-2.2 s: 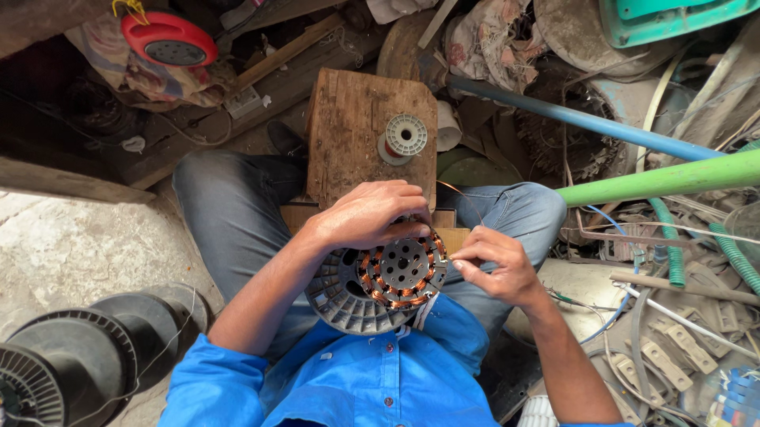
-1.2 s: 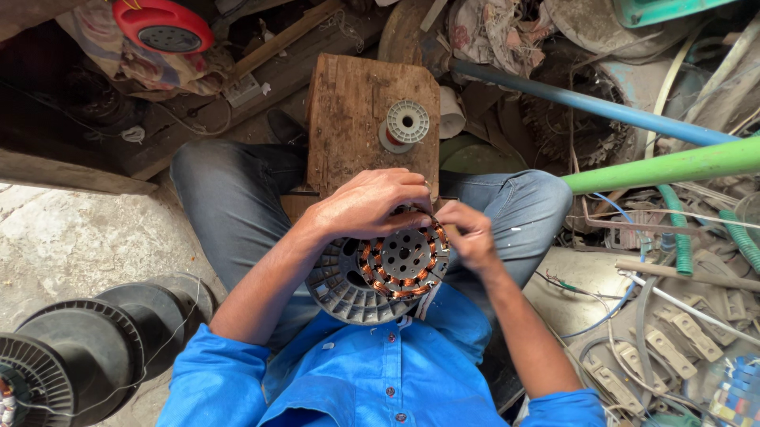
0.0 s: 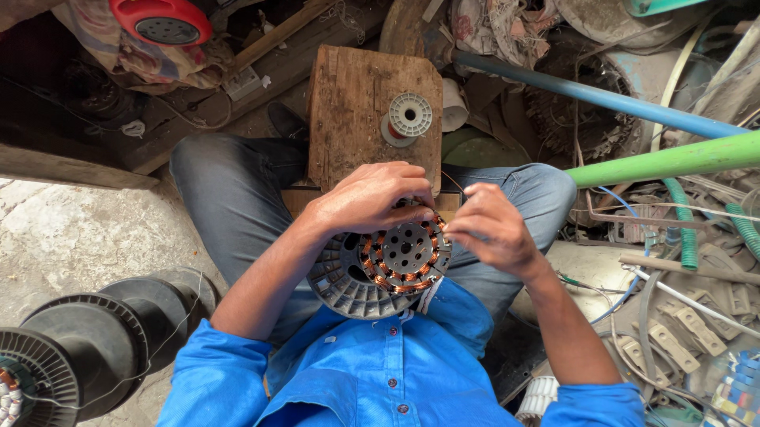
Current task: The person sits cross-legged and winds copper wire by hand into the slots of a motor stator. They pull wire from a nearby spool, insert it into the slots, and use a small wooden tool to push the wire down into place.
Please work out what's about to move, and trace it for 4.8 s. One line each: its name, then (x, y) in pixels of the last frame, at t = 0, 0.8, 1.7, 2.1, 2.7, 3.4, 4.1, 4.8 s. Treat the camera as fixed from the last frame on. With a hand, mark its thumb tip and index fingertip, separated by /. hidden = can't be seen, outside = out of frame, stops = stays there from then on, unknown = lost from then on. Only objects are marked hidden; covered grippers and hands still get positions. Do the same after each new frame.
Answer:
bundle of thin copper wire: (457, 187) (438, 217) (452, 211) (452, 192) (454, 190) (442, 225) (444, 198) (437, 172)
small grey spool of copper wire: (407, 119) (407, 119) (418, 121) (427, 129) (430, 138) stops
left hand: (431, 222)/(424, 208) (429, 222)/(422, 205) (426, 218)/(426, 204) (425, 215)/(426, 206) (426, 217)/(429, 205) (433, 234)/(444, 216) (433, 239)/(434, 220) (437, 236)/(438, 218)
right hand: (447, 238)/(452, 229) (432, 227)/(431, 219) (452, 245)/(450, 235) (455, 242)/(457, 236) (442, 232)/(450, 221) (427, 214)/(425, 206) (430, 165)/(436, 157) (431, 99)/(422, 96)

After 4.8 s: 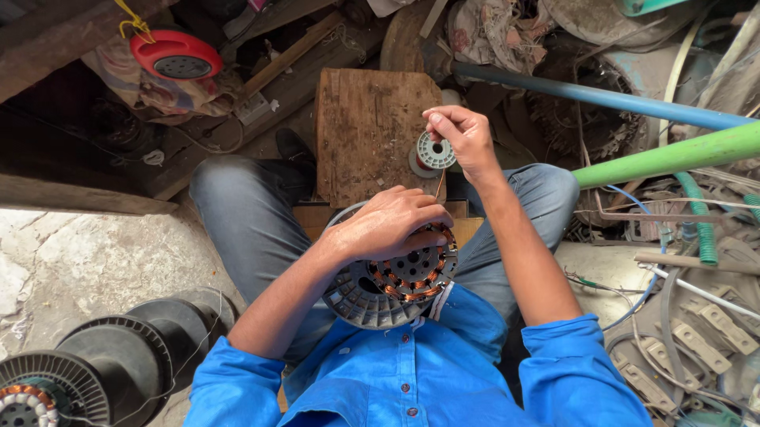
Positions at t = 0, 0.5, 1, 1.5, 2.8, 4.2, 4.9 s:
bundle of thin copper wire: (441, 180) (508, 101) (612, 32) (597, 41) (546, 145) stops
left hand: (444, 243)/(444, 226) (443, 244)/(443, 226) (443, 243)/(441, 225) (441, 243)/(441, 226) (407, 188)/(414, 182) (397, 235)/(384, 227) (418, 268)/(413, 254)
right hand: (431, 111)/(422, 109) (536, 125)/(528, 114) (635, 111)/(629, 72) (679, 105)/(693, 77) (439, 232)/(434, 221) (436, 246)/(433, 240) (439, 245)/(434, 239)

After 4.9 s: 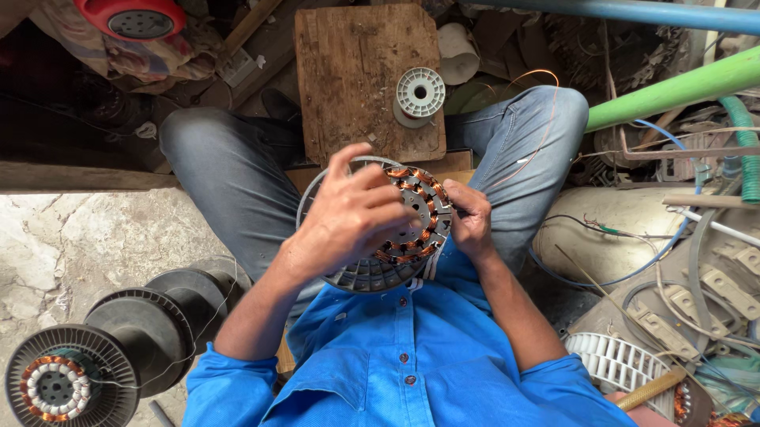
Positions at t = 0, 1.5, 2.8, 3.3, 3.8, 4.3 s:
bundle of thin copper wire: (550, 75) (541, 83) (531, 79) (559, 47) (548, 31) (507, 53)
left hand: (413, 229)/(407, 214) (423, 205)/(434, 186) (432, 194)/(436, 181) (438, 192)/(453, 177) (438, 187)/(457, 173) (439, 187)/(453, 170)
right hand: (441, 201)/(435, 195) (431, 178)/(427, 178) (433, 189)/(428, 186) (465, 208)/(463, 201) (476, 201)/(473, 196) (468, 206)/(467, 202)

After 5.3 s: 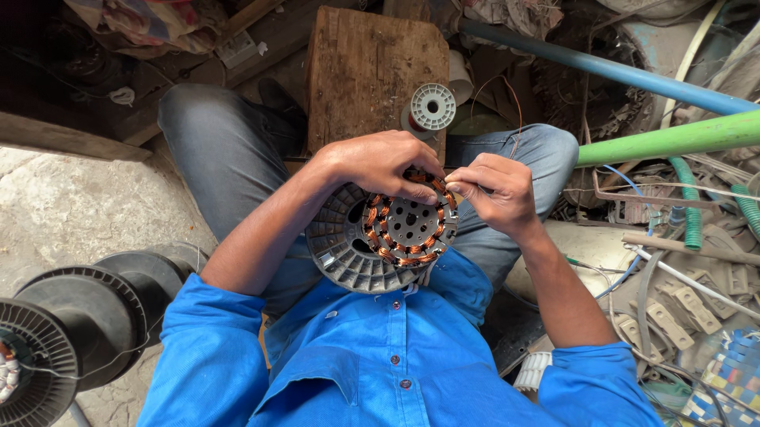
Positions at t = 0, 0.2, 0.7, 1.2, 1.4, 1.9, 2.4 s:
bundle of thin copper wire: (514, 97) (518, 108) (515, 110) (513, 108) (525, 106) (532, 111) (524, 105)
left hand: (433, 205)/(440, 182) (434, 198)/(444, 183) (427, 194)/(425, 182) (425, 193)/(432, 180) (428, 192)/(435, 178) stops
right hand: (451, 185)/(454, 178) (467, 192)/(469, 188) (460, 195)/(463, 190) (457, 194)/(461, 188) (461, 194)/(467, 191) (457, 212)/(464, 214) (454, 191)/(458, 187)

